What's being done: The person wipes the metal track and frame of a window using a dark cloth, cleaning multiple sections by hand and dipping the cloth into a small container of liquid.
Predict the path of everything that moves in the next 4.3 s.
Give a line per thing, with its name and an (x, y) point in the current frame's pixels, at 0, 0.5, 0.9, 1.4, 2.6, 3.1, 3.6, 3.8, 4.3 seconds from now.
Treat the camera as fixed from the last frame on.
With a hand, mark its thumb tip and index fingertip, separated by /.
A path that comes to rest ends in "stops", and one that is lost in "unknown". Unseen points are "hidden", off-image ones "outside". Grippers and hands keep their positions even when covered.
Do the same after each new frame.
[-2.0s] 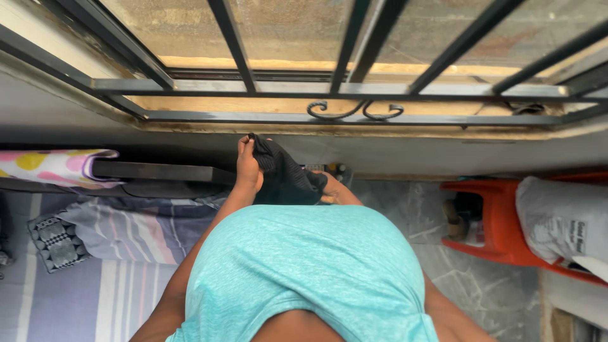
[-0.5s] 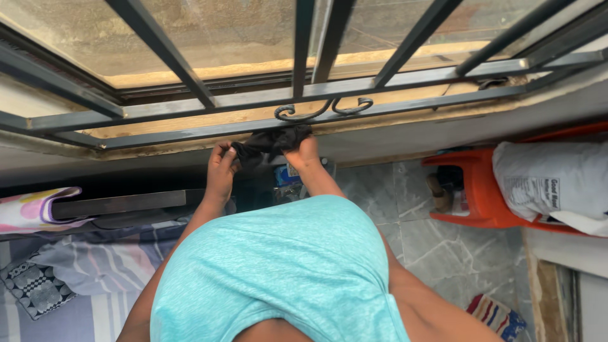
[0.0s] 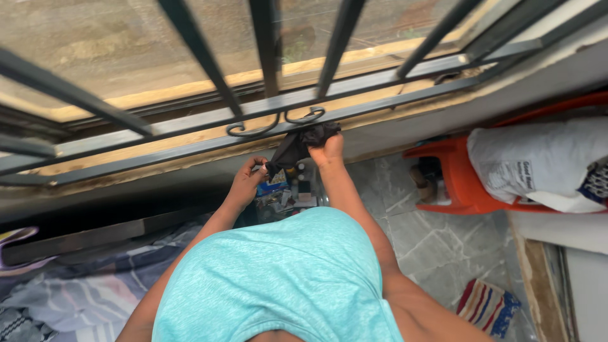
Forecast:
black cleaning cloth: (299, 144) (375, 123) (414, 114) (433, 110) (409, 168) (375, 194) (352, 174) (344, 175) (343, 163)
left hand: (265, 167)/(268, 164) (318, 160)/(317, 157) (325, 159)/(325, 155) (313, 165)/(312, 161) (321, 187)/(320, 178) (354, 198)/(360, 175) (335, 160)/(341, 157) (333, 160)/(339, 151) (304, 162)/(312, 155)
right hand: (330, 120)/(321, 115) (405, 103)/(402, 108) (447, 93)/(448, 102) (466, 89)/(467, 97) (442, 145)/(433, 159) (415, 168)/(414, 187) (382, 192)/(376, 187) (361, 195)/(357, 187) (371, 164)/(365, 153)

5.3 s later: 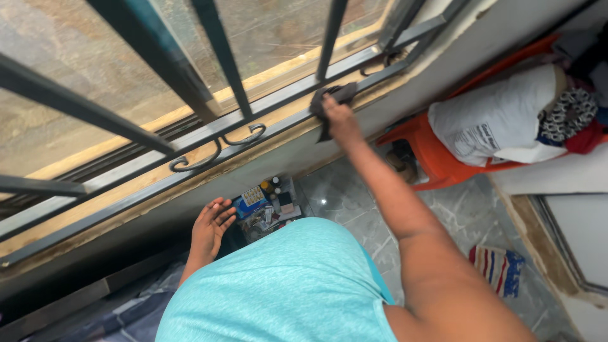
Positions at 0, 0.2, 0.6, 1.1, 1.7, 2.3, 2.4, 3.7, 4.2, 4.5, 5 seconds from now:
black cleaning cloth: (331, 102) (389, 74) (396, 64) (413, 54) (401, 56) (377, 66) (374, 65) (359, 85) (276, 130) (262, 145) (230, 161)
left hand: (214, 206)/(221, 200) (228, 202)/(234, 198) (253, 193)/(259, 188) (256, 186)/(261, 181) (261, 189)/(267, 184) (253, 216)/(258, 210) (245, 223)/(250, 217) (211, 231)/(218, 224) (216, 232)/(223, 225) (196, 250)/(203, 242) (176, 260)/(183, 251)
right hand: (334, 117)/(324, 101) (383, 91)/(381, 74) (400, 73)/(398, 68) (411, 48)/(429, 46) (407, 44)/(426, 46) (379, 63)/(390, 65) (370, 74)/(380, 73) (357, 108)/(354, 84) (275, 153)/(269, 130) (250, 169)/(255, 148) (222, 181)/(217, 159)

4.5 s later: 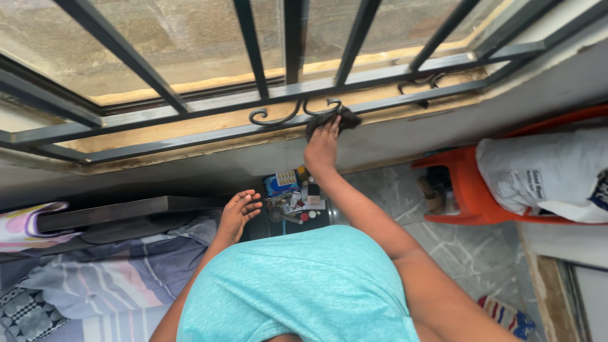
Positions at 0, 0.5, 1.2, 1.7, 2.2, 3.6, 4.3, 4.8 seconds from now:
black cleaning cloth: (332, 121) (301, 126) (231, 131) (104, 153) (190, 139) outside outside outside
left hand: (248, 197)/(254, 192) (228, 200)/(234, 195) (217, 210)/(224, 204) (195, 231)/(202, 224) (194, 223)/(203, 217) outside outside outside
right hand: (314, 139)/(324, 121) (288, 143)/(290, 121) (220, 148)/(219, 132) (120, 170)/(98, 166) (205, 152)/(182, 147) outside outside outside

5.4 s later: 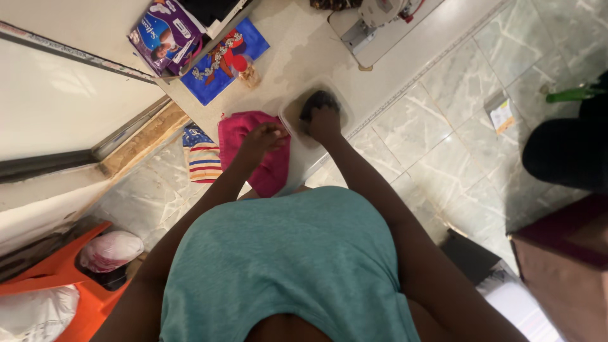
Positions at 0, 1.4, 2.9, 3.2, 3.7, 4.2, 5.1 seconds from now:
black cleaning cloth: (318, 105) (323, 116) (307, 115) (312, 111) (330, 108) (321, 112) (325, 109)
left hand: (276, 132)/(281, 129) (319, 108)/(313, 102) (306, 122)/(308, 119) (309, 125)/(309, 106) (313, 119)/(311, 108) (316, 122)/(314, 110) (321, 127)/(317, 113)
right hand: (303, 122)/(315, 117) (331, 127)/(337, 111) (306, 117)/(311, 102) (325, 112)/(324, 106) (356, 113)/(345, 103) (321, 123)/(323, 105) (320, 115)/(320, 101)

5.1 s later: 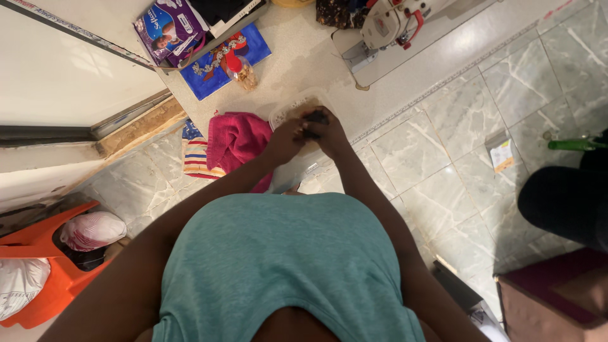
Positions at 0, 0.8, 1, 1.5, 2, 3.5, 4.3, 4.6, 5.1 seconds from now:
black cleaning cloth: (313, 122) (307, 123) (308, 124) (312, 123) (169, 231) outside outside outside outside
left hand: (307, 138)/(305, 124) (297, 147)/(295, 140) (297, 147)/(295, 140) (283, 159)/(281, 151) (155, 237)/(167, 225) outside outside outside outside
right hand: (307, 127)/(309, 113) (297, 121)/(304, 120) (300, 122)/(304, 121) (305, 130)/(307, 114) (175, 233)/(163, 222) outside outside outside outside

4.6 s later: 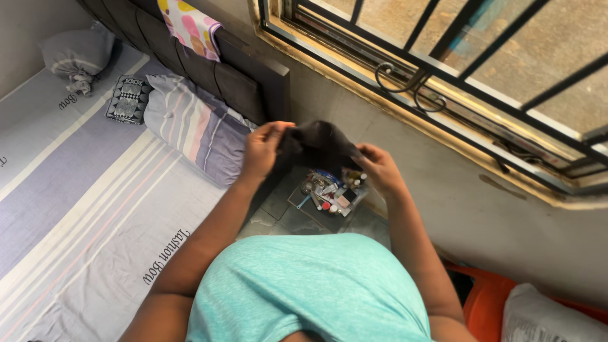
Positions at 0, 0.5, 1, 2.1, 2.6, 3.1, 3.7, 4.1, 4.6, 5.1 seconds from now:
black cleaning cloth: (318, 145) (314, 109) (347, 79) (268, 9) outside outside outside outside outside outside
left hand: (279, 126)/(291, 128) (316, 97)/(321, 93) (315, 57)/(315, 49) (254, 17)/(258, 18) (249, 11)/(253, 12) outside/(245, 1) outside outside outside outside
right hand: (355, 158)/(349, 153) (330, 126)/(328, 106) (372, 81)/(373, 74) outside/(272, 3) outside outside outside outside outside outside

